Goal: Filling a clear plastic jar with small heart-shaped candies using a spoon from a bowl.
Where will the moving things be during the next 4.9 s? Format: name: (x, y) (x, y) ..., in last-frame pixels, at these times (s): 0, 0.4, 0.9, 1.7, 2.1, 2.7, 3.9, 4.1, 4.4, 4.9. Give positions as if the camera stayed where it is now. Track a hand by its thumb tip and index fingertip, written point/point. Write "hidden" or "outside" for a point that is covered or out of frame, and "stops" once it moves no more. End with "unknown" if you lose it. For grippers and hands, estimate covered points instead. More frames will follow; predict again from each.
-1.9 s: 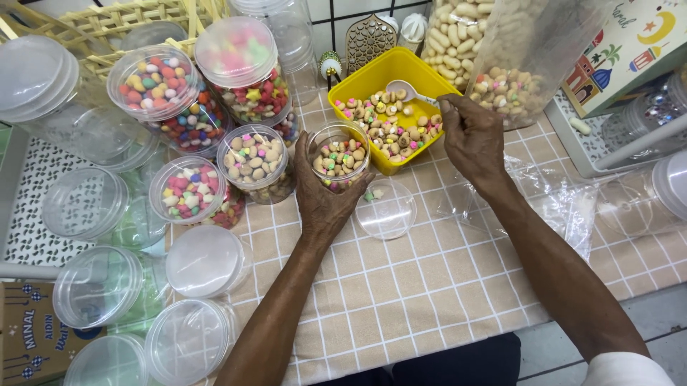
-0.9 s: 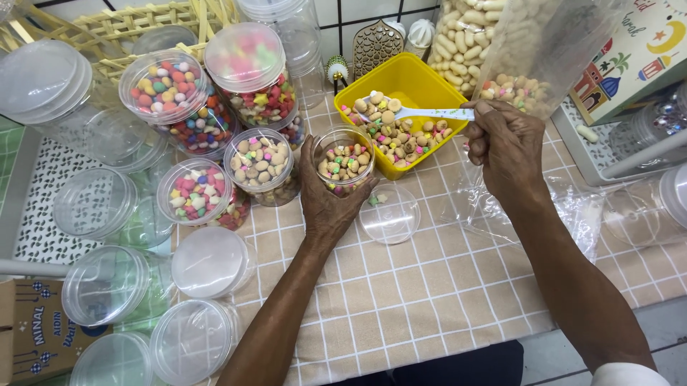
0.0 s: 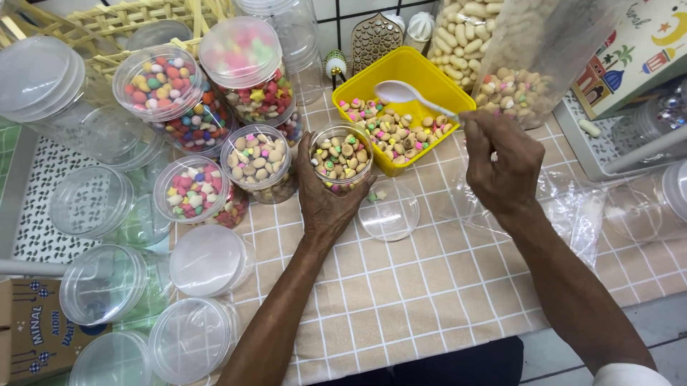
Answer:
white plastic spoon with patterned handle: (419, 99) (427, 122) (432, 115) (424, 110) (452, 100) (445, 115) (435, 115) (434, 114) (423, 114) (430, 100)
right hand: (469, 123)/(459, 121) (468, 111)/(461, 117) (492, 105)/(479, 107) (483, 120)/(471, 118) (482, 114)/(479, 109) (474, 112)/(479, 118) (495, 97)/(479, 99) (496, 99)/(481, 99) (501, 100)/(481, 107) (479, 111)/(467, 106)

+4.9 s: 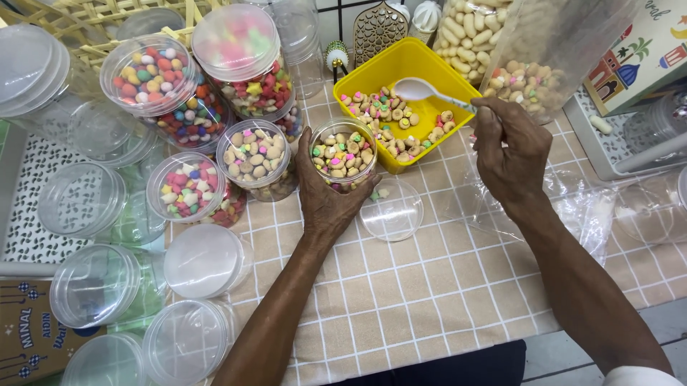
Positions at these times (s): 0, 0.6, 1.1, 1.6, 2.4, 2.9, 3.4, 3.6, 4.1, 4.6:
white plastic spoon with patterned handle: (435, 94) (419, 122) (421, 118) (438, 102) (392, 132) (382, 151) (405, 122) (434, 95) (419, 122) (417, 121)
right hand: (487, 106)/(474, 101) (471, 109)/(455, 114) (479, 107)/(466, 108) (503, 95)/(489, 95) (462, 151)/(448, 142) (443, 171)/(432, 165) (482, 150)/(465, 142) (477, 116)/(468, 107) (475, 116)/(459, 120) (470, 114)/(456, 121)

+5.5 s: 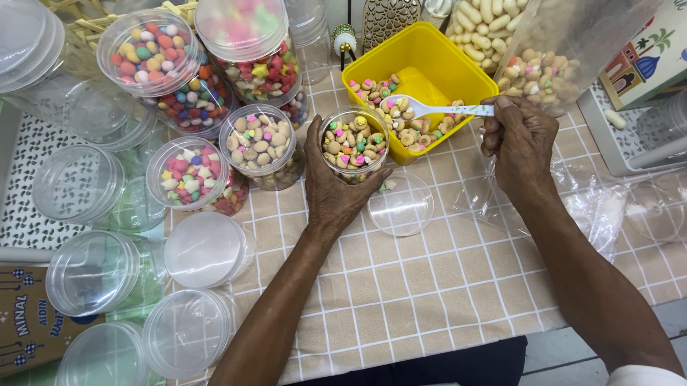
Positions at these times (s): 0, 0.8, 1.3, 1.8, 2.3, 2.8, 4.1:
right hand: (499, 100)/(485, 101) (503, 96)/(489, 106) (501, 97)/(488, 106) (498, 99)/(484, 105) (493, 102)/(480, 107) (492, 102)/(479, 107) (489, 103)/(475, 114)

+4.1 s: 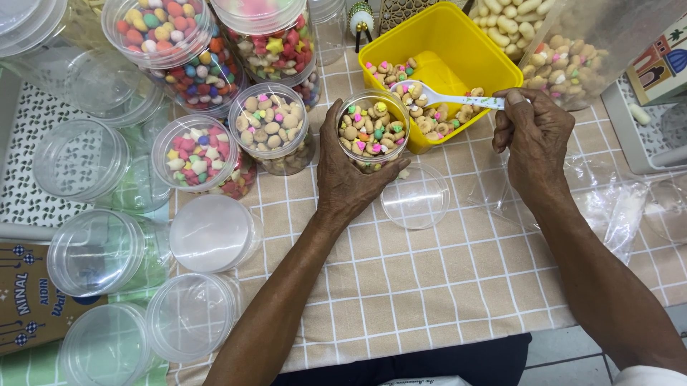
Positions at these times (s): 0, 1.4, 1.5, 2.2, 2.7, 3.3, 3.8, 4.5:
white plastic spoon with patterned handle: (444, 99) (441, 98) (441, 98) (440, 101) (443, 91) (459, 100) (450, 103) (465, 83)
right hand: (513, 91)/(496, 103) (508, 93)/(495, 110) (508, 93)/(494, 106) (505, 96)/(493, 128) (511, 93)/(489, 103) (529, 84)/(511, 93) (514, 91)/(506, 104) (549, 81)/(538, 90)

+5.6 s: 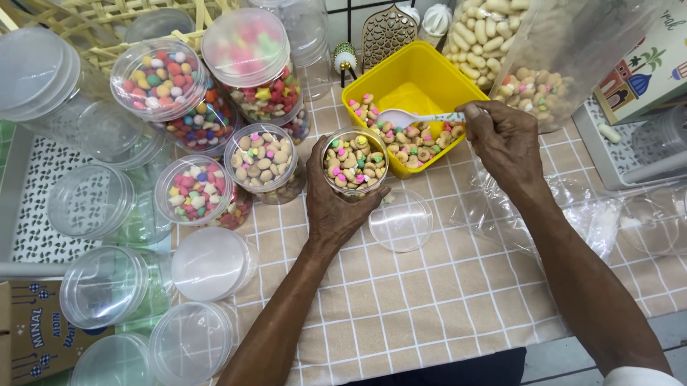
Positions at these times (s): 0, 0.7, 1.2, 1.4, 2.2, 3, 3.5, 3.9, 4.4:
white plastic spoon with patterned handle: (420, 118) (433, 118) (422, 124) (399, 132) (440, 85) (441, 118) (443, 112) (409, 122) (412, 100)
right hand: (472, 105)/(460, 106) (498, 104)/(488, 105) (501, 113)/(483, 114) (470, 150)/(456, 146) (491, 89)/(478, 83) (495, 89)/(486, 100) (504, 85)/(496, 91) (483, 107)/(470, 111) (475, 92)/(464, 88)

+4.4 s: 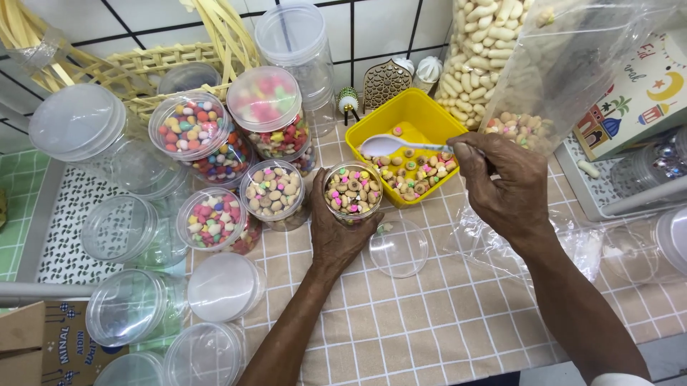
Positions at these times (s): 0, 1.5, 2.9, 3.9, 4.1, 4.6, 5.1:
white plastic spoon with patterned handle: (406, 145) (402, 146) (415, 143) (433, 160) (431, 155) (436, 150) (396, 163)
right hand: (459, 140)/(449, 136) (449, 133)/(442, 134) (484, 145)/(470, 143) (478, 142)/(468, 145) (484, 138)/(476, 141) (492, 136)/(485, 137) (456, 170)/(448, 166)

